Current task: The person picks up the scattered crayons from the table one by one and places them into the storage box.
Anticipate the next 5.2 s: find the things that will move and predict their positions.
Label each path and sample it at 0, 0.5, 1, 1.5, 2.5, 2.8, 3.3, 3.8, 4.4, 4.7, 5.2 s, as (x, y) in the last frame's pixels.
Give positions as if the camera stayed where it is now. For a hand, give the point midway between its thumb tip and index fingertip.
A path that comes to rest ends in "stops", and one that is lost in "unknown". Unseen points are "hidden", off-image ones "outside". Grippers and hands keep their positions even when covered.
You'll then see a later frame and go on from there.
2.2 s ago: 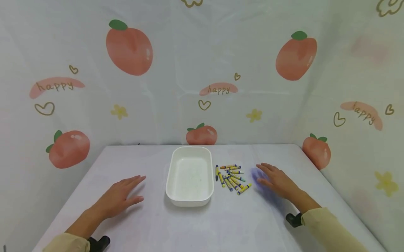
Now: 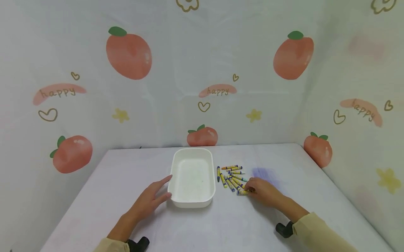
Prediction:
yellow crayon: (244, 193) (239, 181) (236, 172) (226, 165) (202, 158) (197, 157) (192, 159) (188, 162) (191, 172) stops
right hand: (246, 195) (241, 183) (235, 172) (225, 167) (201, 160) (196, 160) (190, 161) (186, 164) (187, 167) (188, 161) (202, 152)

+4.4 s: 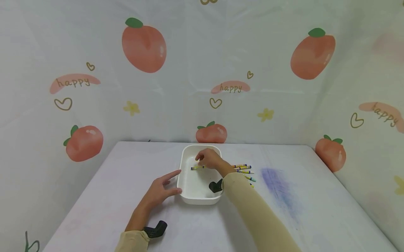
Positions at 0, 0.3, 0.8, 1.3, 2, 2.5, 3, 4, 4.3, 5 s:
orange crayon: (239, 165) (239, 165) (239, 165) (239, 165) (239, 165) (238, 166) (238, 166) (229, 153) (223, 150) (205, 153)
right hand: (196, 164) (198, 158) (212, 149) (225, 149) (233, 161) (234, 167) (234, 168) (224, 155) (218, 152) (201, 156)

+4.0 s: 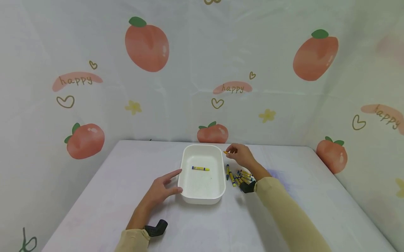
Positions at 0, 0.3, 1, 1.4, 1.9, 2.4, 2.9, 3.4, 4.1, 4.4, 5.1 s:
orange crayon: (230, 153) (224, 150) (207, 153) (204, 157) (200, 162) (199, 177) stops
right hand: (225, 155) (219, 153) (202, 156) (199, 159) (195, 164) (195, 164) (199, 158) (210, 152) (228, 159) (234, 165) (241, 172)

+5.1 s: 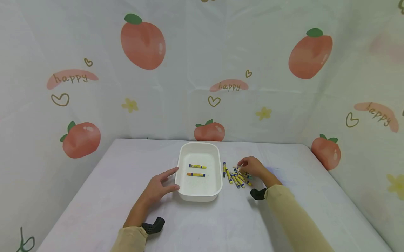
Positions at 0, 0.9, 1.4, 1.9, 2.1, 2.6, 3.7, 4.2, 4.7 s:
peach crayon: (242, 169) (239, 164) (233, 156) (224, 152) (219, 151) (208, 152) (195, 169) stops
right hand: (238, 169) (237, 165) (228, 155) (218, 151) (213, 150) (203, 152) (192, 163) (197, 155) (211, 151)

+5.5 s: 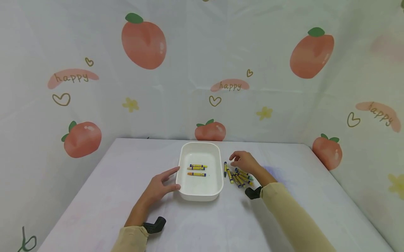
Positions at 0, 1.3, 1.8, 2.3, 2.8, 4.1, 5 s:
white crayon: hidden (243, 172) (241, 166) (234, 154) (222, 149) (201, 159) (197, 171)
right hand: (229, 163) (237, 172) (236, 165) (228, 151) (217, 146) (194, 158) (200, 153)

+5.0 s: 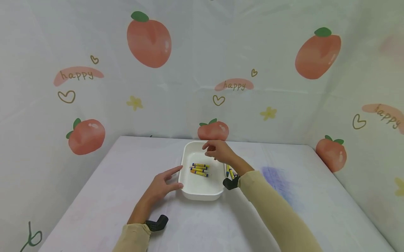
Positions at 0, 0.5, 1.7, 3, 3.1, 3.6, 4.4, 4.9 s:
green crayon: (247, 177) (247, 177) (247, 177) (247, 177) (246, 177) (246, 174) (238, 163) (229, 155)
right hand: (203, 153) (215, 149) (238, 167) (242, 176) (242, 175) (240, 172) (232, 158) (224, 150)

